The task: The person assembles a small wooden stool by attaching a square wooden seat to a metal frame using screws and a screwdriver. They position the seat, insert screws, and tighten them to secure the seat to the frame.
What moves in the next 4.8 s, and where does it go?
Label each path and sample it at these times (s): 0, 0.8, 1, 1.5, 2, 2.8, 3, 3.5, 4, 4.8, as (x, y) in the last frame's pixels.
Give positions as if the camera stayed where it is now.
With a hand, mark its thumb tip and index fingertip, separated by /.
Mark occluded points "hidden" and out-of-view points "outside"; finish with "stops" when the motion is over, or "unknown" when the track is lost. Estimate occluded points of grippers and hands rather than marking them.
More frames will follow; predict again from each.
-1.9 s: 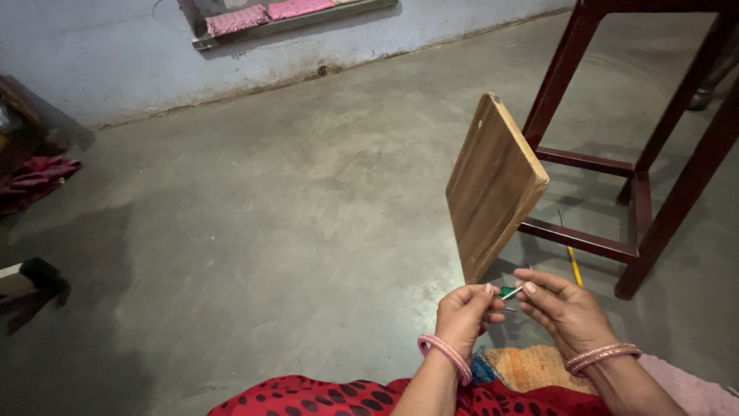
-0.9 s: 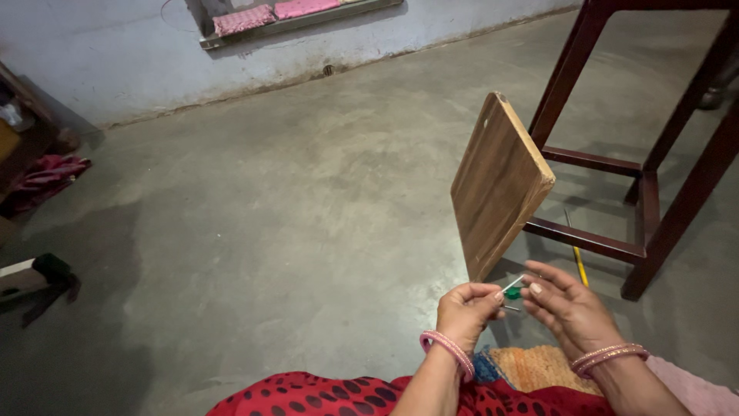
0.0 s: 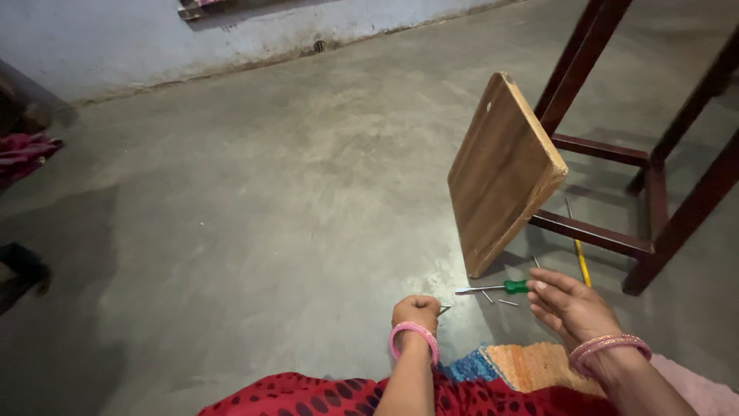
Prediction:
silver screw: (445, 310) (462, 332) (462, 332) (462, 332) (462, 332) hidden hidden hidden hidden hidden
silver screw: (537, 262) (537, 262) (537, 262) (536, 250) (539, 261) (511, 304) (507, 302) (506, 301) (497, 304) (495, 300)
left hand: (435, 304)/(436, 304) (446, 288)/(448, 294) (455, 279)/(458, 281) (450, 275)/(454, 275) (465, 274)/(468, 275) (484, 295)/(483, 289) (487, 298)/(485, 291) (485, 299)/(481, 295) (483, 294)/(481, 292) (478, 291)/(480, 290)
right hand: (541, 285)/(533, 274) (555, 276)/(554, 272) (545, 268)/(546, 260) (540, 263)/(538, 256) (537, 267)/(535, 259) (503, 297)/(499, 281) (503, 296)/(498, 278) (493, 295)/(489, 288) (501, 290)/(495, 283) (508, 288)/(491, 284)

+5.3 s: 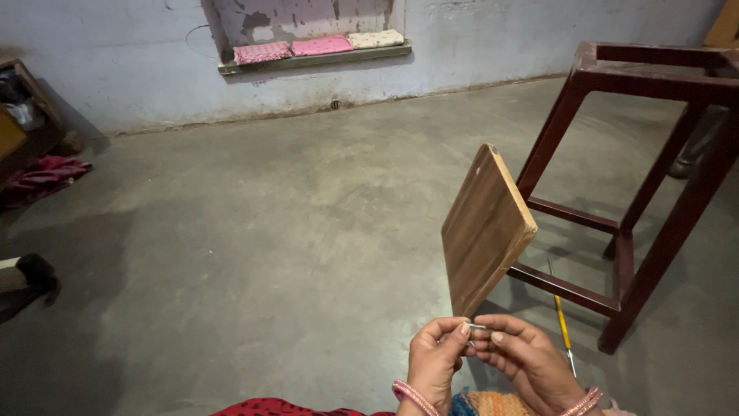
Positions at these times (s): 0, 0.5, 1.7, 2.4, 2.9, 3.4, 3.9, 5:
silver screw: (476, 326) (473, 343) (515, 352) (483, 347) (480, 340) (478, 339) (461, 325) (464, 327)
left hand: (466, 327)/(465, 325) (468, 330)/(466, 327) (449, 333)/(451, 336) (468, 347)/(468, 352) (473, 337)/(484, 353) (471, 328)/(492, 330) (448, 320)/(460, 327) (448, 318)/(460, 329)
right hand: (497, 332)/(479, 323) (487, 335)/(477, 330) (521, 344)/(520, 341) (485, 339)/(474, 323) (484, 338)/(475, 309) (483, 337)/(472, 307) (483, 329)/(470, 318) (479, 329)/(464, 322)

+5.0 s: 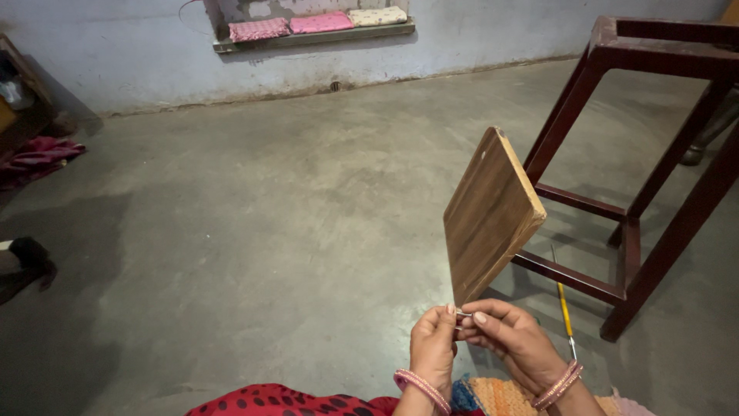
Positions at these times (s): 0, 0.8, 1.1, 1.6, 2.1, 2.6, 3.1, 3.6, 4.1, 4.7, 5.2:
silver screw: (464, 314) (465, 316) (463, 314) (466, 311) (466, 310) (479, 310) (495, 355) (494, 368) (491, 364) hidden hidden
left hand: (448, 305)/(460, 317) (449, 307)/(461, 317) (448, 306)/(459, 313) (455, 313)/(458, 305) (457, 316)/(457, 307) (460, 319)/(458, 312) (450, 315)/(453, 316) (446, 317)/(452, 319) (442, 313)/(447, 314) (385, 244)/(392, 248) (345, 227)/(356, 229)
right hand: (480, 316)/(464, 310) (478, 311)/(462, 311) (477, 317)/(465, 310) (482, 313)/(471, 303) (482, 314)/(474, 302) (493, 307)/(487, 302) (500, 346)/(499, 345) (502, 361)/(504, 359) (500, 349)/(502, 346) (509, 272)/(529, 257) (504, 247)/(522, 237)

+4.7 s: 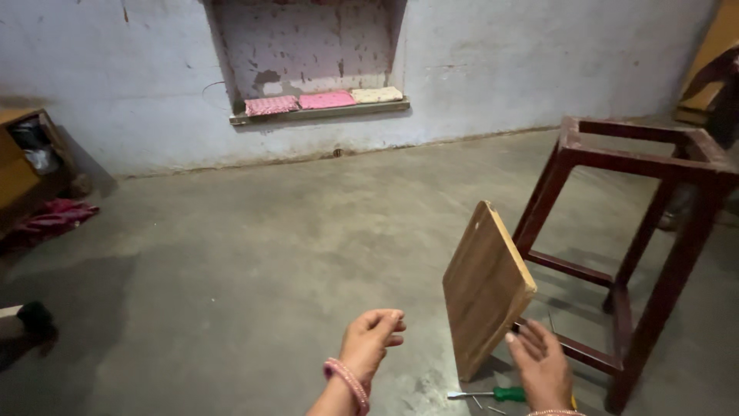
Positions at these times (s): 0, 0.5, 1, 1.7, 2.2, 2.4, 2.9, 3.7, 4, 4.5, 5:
square wooden seat board: (485, 289) (481, 286) (406, 271) (402, 313) (399, 317) (399, 316) (402, 319) (412, 329) (411, 329) (408, 331) (410, 339)
left hand: (394, 315)/(400, 317) (357, 299)/(367, 300) (364, 293)/(375, 290) (368, 317)/(373, 316) (363, 317)/(369, 318) (367, 333)/(366, 339) (374, 384)/(358, 359) outside/(360, 368) outside/(360, 367) (367, 397)/(360, 378) (404, 382)/(397, 359)
right hand: (511, 339)/(529, 323) (505, 314)/(521, 304) (428, 331)/(433, 292) (389, 377)/(379, 353) (395, 381)/(385, 368) (438, 357)/(441, 342) (459, 363)/(466, 348) (466, 377)/(472, 363) (466, 376)/(472, 360) (469, 386)/(470, 374) (487, 414)/(486, 394)

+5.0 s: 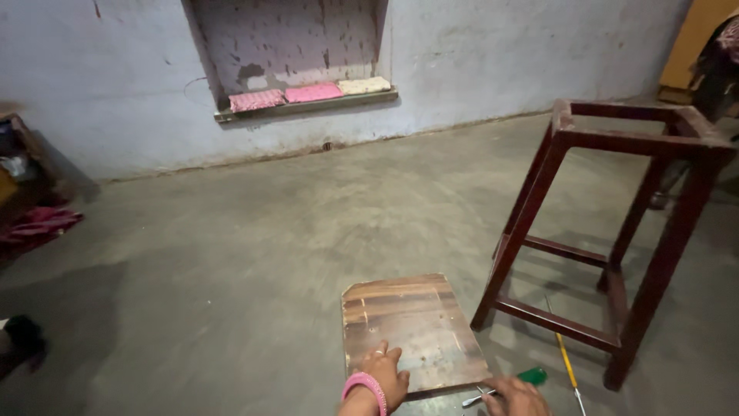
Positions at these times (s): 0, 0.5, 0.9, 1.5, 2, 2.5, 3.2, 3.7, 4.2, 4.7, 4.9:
square wooden seat board: (409, 334) outside stops
dark maroon stool frame: (595, 231) (595, 231) (595, 231) (595, 231) (595, 231) (621, 194) (615, 185) (590, 183) (571, 180) (596, 179) (620, 184)
left hand: (405, 375)/(397, 352) (420, 392)/(412, 362) (423, 393)/(414, 359) (437, 339)/(441, 324) (542, 238)/(534, 200) (626, 172)/(632, 106) (627, 186)/(629, 115) (600, 196)/(594, 123) (583, 198)/(572, 122) (596, 208)/(588, 129) (623, 229)/(615, 144)
right hand: (488, 400)/(487, 380) (491, 399)/(494, 384) (512, 372)/(515, 365) (657, 272)/(688, 260) (651, 227)/(663, 218) (651, 230)/(654, 230) (641, 241)/(638, 258) (624, 234)/(631, 247) (610, 235)/(617, 231) (709, 143)/(658, 163) (710, 133)/(681, 142)

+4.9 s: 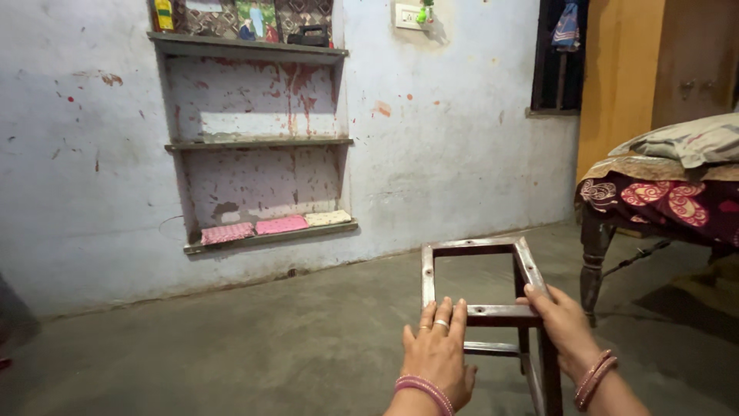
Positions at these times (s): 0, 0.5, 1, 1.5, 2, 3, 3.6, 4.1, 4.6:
dark maroon stool frame: (485, 324) (499, 336) (509, 349) (509, 355) (517, 364) (505, 377) (524, 381) (528, 387) (525, 381)
left hand: (472, 370)/(456, 300) (448, 334)/(444, 315) (455, 323)/(457, 318) (463, 352)/(441, 323) outside/(501, 380) (576, 335)/(566, 281) (467, 308)/(466, 277) (468, 312)/(479, 288) (466, 306)/(471, 285)
right hand: (530, 286)/(522, 289) (566, 321)/(554, 317) (590, 351)/(583, 326) (579, 343)/(597, 311) (607, 340)/(599, 317) (611, 349)/(594, 325) (616, 365)/(612, 339) (569, 284)/(586, 253) (552, 358)/(551, 294)

